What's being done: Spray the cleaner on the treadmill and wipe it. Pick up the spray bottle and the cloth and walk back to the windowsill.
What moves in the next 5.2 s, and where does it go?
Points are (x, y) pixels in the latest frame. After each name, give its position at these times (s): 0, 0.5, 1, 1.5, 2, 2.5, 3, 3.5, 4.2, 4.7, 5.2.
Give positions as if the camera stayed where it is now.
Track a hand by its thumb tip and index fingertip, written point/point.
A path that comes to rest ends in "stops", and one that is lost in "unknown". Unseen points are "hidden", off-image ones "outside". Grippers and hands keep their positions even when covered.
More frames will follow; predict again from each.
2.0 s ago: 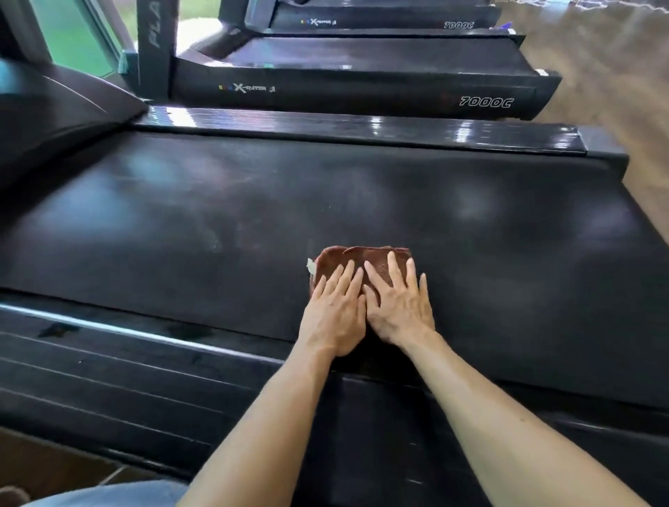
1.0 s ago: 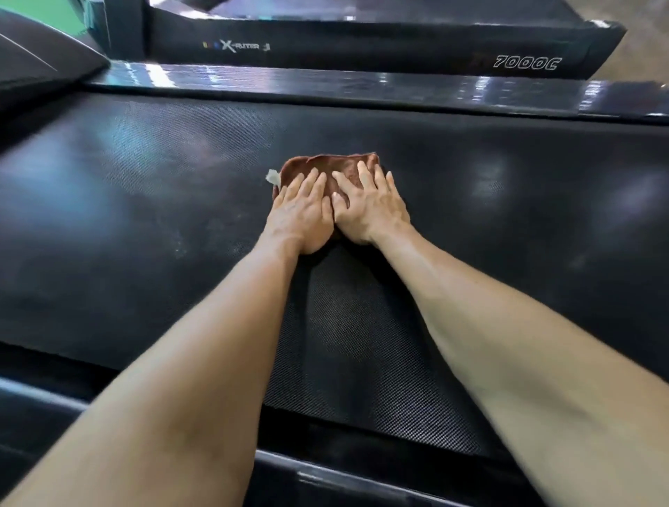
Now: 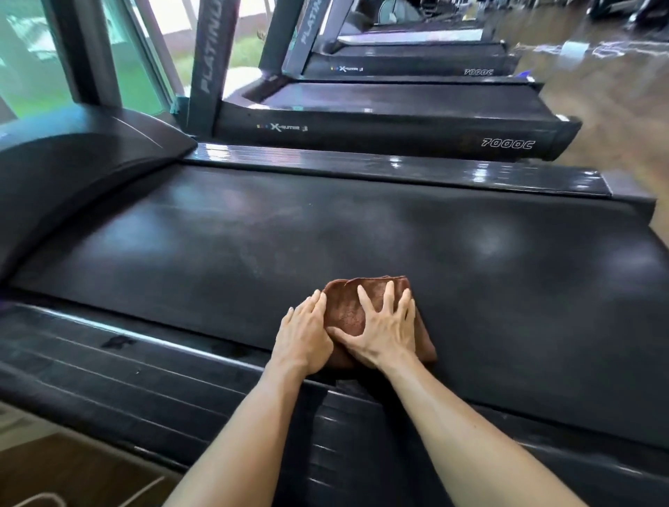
brown cloth: (368, 312) (371, 312) (363, 311) (109, 188) outside (6, 213) (43, 116) outside outside hidden hidden
spray bottle of purple cleaner: hidden hidden hidden outside outside outside outside (377, 170) outside hidden hidden
left hand: (315, 327)/(321, 288) (349, 296)/(333, 305) (356, 284)/(354, 296) outside outside outside outside outside outside unknown
right hand: (330, 327)/(362, 283) (328, 328)/(365, 283) (342, 318)/(365, 298) (79, 202)/(101, 155) outside outside/(6, 200) (21, 119)/(46, 88) outside outside unknown

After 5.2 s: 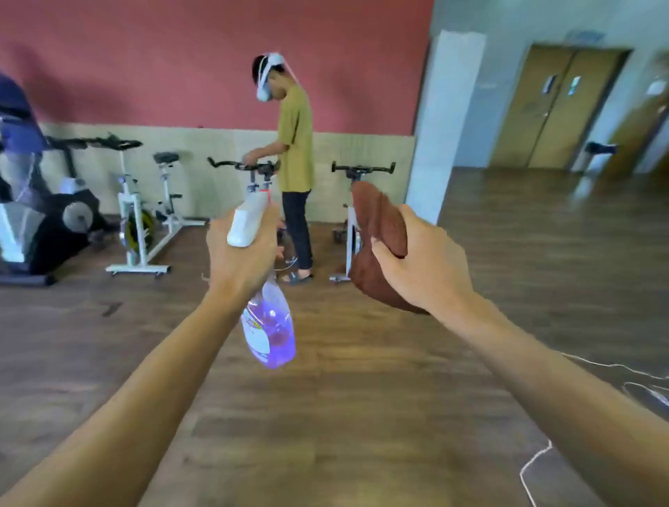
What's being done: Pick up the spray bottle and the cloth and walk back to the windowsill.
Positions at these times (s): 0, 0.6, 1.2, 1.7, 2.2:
brown cloth: (379, 238) outside outside outside outside
spray bottle of purple cleaner: (264, 301) (531, 193) outside outside outside
left hand: (271, 201)/(279, 220) (599, 113)/(598, 123) outside outside outside
right hand: (374, 238)/(386, 226) outside outside outside outside

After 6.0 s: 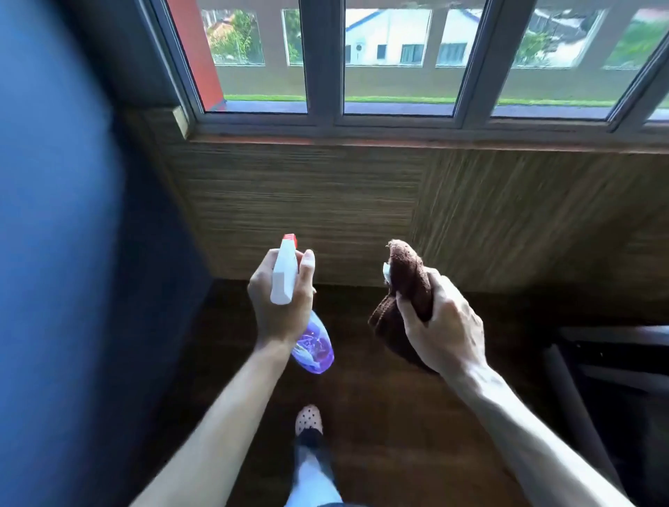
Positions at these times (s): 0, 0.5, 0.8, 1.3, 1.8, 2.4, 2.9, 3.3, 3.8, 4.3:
brown cloth: (406, 298) (401, 182) (400, 144) (398, 105) (398, 104) (408, 104) (415, 111) (405, 121) (403, 128) (399, 132)

